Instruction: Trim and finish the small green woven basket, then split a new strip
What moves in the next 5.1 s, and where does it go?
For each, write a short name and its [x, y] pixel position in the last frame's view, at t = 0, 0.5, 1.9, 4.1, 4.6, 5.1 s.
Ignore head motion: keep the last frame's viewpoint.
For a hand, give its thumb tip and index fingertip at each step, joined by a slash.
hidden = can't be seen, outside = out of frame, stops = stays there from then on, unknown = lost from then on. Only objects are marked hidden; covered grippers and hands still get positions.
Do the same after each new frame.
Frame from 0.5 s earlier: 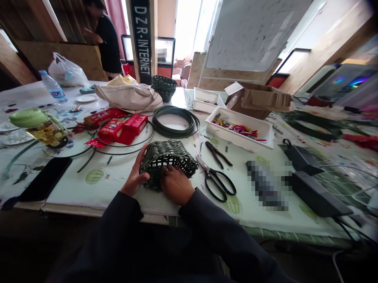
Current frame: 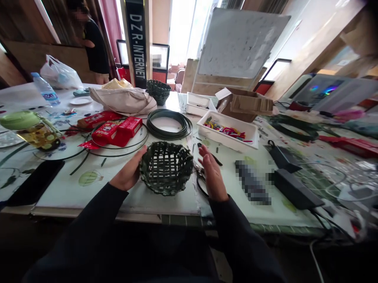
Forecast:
small green woven basket: [167, 167] [167, 165] [172, 157] [170, 150] [169, 151] [168, 157]
left hand: [148, 146]/[158, 149] [151, 158]/[150, 145] [163, 178]/[166, 182] [161, 147]/[159, 148] [158, 142]/[156, 144] [156, 142]/[155, 147]
right hand: [205, 156]/[201, 145] [182, 162]/[185, 148] [172, 189]/[177, 185] unknown

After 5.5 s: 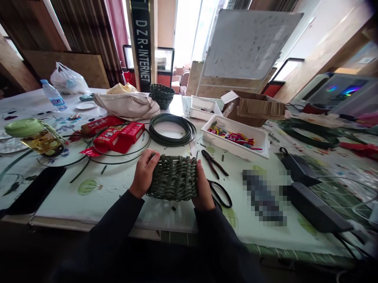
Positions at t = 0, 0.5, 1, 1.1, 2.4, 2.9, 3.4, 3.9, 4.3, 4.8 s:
small green woven basket: [172, 178] [170, 177] [167, 174] [168, 175] [170, 166] [172, 164] [167, 166] [166, 170] [161, 171] [161, 167]
left hand: [159, 153]/[160, 157] [141, 163]/[154, 159] [151, 169]/[144, 153] [153, 171]/[147, 153] [165, 145]/[160, 143] [167, 144]/[164, 142] [166, 144]/[164, 142] [168, 147]/[165, 144] [160, 146]/[157, 145] [146, 150]/[144, 147]
right hand: [198, 160]/[183, 159] [195, 176]/[189, 169] [170, 200]/[170, 193] [169, 203]/[168, 197] [185, 171]/[186, 149] [187, 157]/[179, 140] [183, 162]/[176, 143] [183, 167]/[178, 146] [174, 167]/[170, 147] [148, 167]/[147, 154]

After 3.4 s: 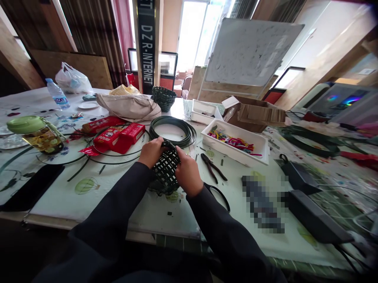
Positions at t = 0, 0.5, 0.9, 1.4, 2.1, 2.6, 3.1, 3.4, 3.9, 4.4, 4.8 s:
small green woven basket: [165, 168] [164, 171] [159, 173] [159, 168] [153, 183] [149, 177] [149, 181] [152, 179] [150, 182] [147, 185] [157, 188]
left hand: [166, 146]/[163, 144] [167, 149]/[164, 146] [159, 148]/[156, 146] [145, 151]/[143, 148] [143, 165]/[161, 154] [133, 177]/[145, 168] [138, 172]/[147, 159] [142, 167]/[158, 156] [135, 176]/[152, 168] [135, 175]/[140, 158] [154, 164]/[157, 153]
right hand: [181, 165]/[175, 146] [181, 169]/[177, 148] [173, 169]/[169, 149] [146, 168]/[146, 155] [173, 177]/[154, 161] [154, 181]/[146, 168] [157, 183]/[152, 163] [176, 176]/[161, 156] [175, 183]/[154, 163] [172, 187]/[154, 164] [168, 170]/[170, 146]

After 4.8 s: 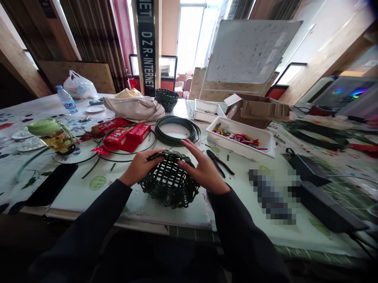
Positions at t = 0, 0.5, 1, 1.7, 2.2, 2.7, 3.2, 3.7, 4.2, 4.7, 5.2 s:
small green woven basket: [169, 180] [166, 182] [167, 183] [170, 182] [167, 177] [170, 189] [169, 191] [169, 186] [171, 193] [170, 177] [166, 177]
left hand: [165, 158]/[167, 148] [152, 160]/[162, 151] [151, 148]/[157, 148] [160, 154]/[158, 140] [156, 155]/[159, 152] [159, 160]/[166, 158] [159, 157]/[162, 161] [154, 153]/[161, 152] [171, 155]/[169, 150] [148, 176]/[144, 166] [145, 158]/[149, 153]
right hand: [179, 162]/[180, 141] [168, 161]/[159, 150] [164, 165]/[158, 150] [173, 157]/[168, 144] [195, 148]/[180, 148] [191, 162]/[183, 159] [185, 163]/[179, 162] [191, 159]/[183, 156] [172, 163]/[178, 152] [206, 159]/[195, 158] [191, 151]/[182, 153]

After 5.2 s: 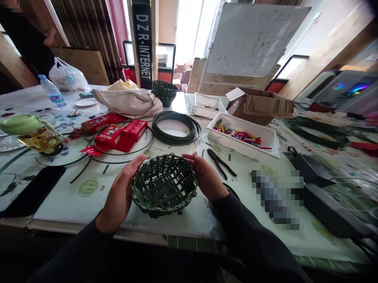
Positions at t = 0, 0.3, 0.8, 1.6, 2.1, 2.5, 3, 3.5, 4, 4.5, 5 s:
small green woven basket: [165, 185] [164, 185] [168, 199] [170, 190] [169, 197] [169, 199] [168, 191] [170, 196] [169, 196] [170, 196] [167, 199]
left hand: [139, 165]/[144, 156] [148, 171]/[146, 159] [159, 164]/[154, 154] [160, 158]/[163, 152] [160, 158]/[161, 158] [159, 157]/[161, 164] [147, 152]/[160, 153] [152, 168]/[158, 157] [152, 169]/[158, 156] [153, 169]/[160, 158] [163, 162]/[169, 158]
right hand: [192, 153]/[181, 155] [182, 153]/[173, 154] [172, 164]/[174, 156] [187, 152]/[173, 154] [175, 157]/[169, 158] [171, 154]/[166, 163] [177, 152]/[168, 156] [175, 159]/[169, 158] [180, 159]/[170, 157] [179, 160]/[171, 160] [175, 168]/[172, 164]

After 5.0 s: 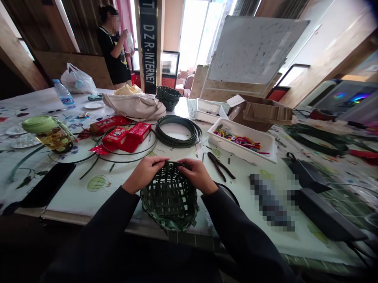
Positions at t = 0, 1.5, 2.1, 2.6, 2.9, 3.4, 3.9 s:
small green woven basket: [169, 196] [174, 197] [175, 197] [176, 198] [175, 197] [175, 197] [177, 200]
left hand: [167, 162]/[172, 158] [174, 162]/[175, 164] [173, 162]/[175, 164] [173, 163]/[175, 165] [173, 163]/[175, 164] [178, 163]/[177, 168] [178, 164]/[176, 171]
right hand: [177, 167]/[174, 164] [177, 163]/[177, 166] [177, 164]/[175, 167] [177, 165]/[177, 171] [176, 165]/[175, 169] [179, 165]/[178, 169] [179, 167]/[180, 172]

